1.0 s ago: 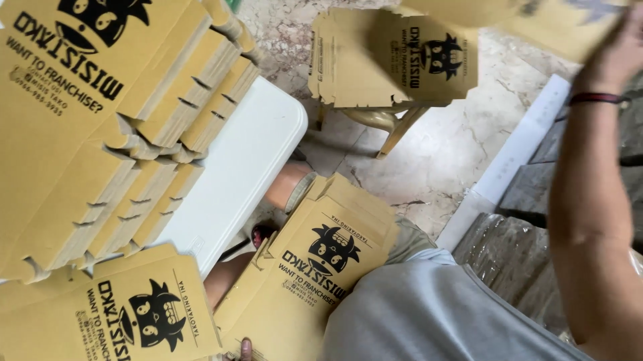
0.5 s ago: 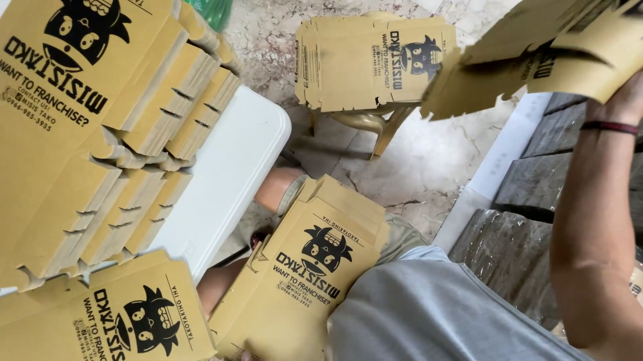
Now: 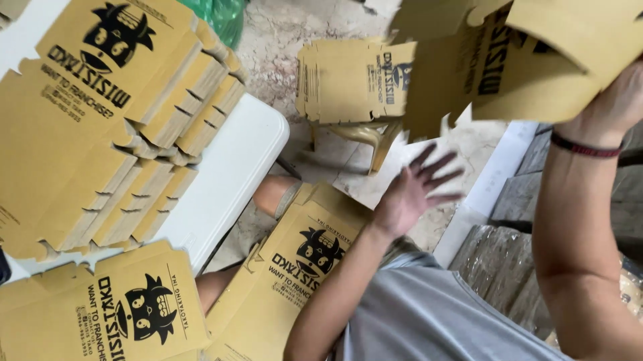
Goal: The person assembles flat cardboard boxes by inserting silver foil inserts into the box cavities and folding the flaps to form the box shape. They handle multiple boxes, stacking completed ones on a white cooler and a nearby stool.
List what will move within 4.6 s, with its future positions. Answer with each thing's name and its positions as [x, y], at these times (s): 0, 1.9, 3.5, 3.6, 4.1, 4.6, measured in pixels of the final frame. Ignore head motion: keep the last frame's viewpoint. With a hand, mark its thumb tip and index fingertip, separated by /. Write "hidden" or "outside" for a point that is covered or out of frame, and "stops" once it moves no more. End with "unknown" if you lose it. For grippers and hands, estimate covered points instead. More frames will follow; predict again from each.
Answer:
stack of flat printed cardboard box blanks: [281, 281] [281, 281] [305, 282] [302, 287] [297, 309] [315, 321]
single printed cardboard box blank: [482, 70] [430, 88] [350, 188] stops
flat brown cardboard box blank: [578, 45] [605, 90] hidden hidden hidden hidden
left hand: [406, 168]/[432, 154] [372, 128]/[372, 121] [287, 255]/[268, 243] [286, 254]/[263, 245] outside/[248, 345] outside
right hand: outside outside [514, 207]/[524, 200] [467, 199]/[476, 188] [316, 245]/[330, 233] [356, 251]/[348, 241]

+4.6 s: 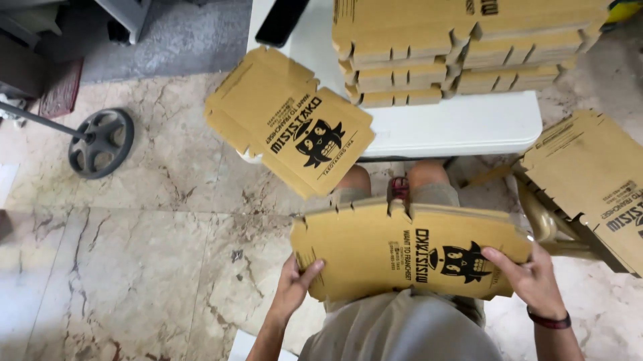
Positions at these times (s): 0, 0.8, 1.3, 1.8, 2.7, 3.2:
stack of flat printed cardboard box blanks: [410, 253] [412, 261] outside outside outside outside
left hand: [321, 261]/[320, 249] [330, 258]/[326, 236] [328, 28]/[283, 6] outside [380, 58]/[342, 22] [359, 84]/outside
right hand: [486, 256]/[484, 244] [502, 262]/[491, 250] outside outside unknown

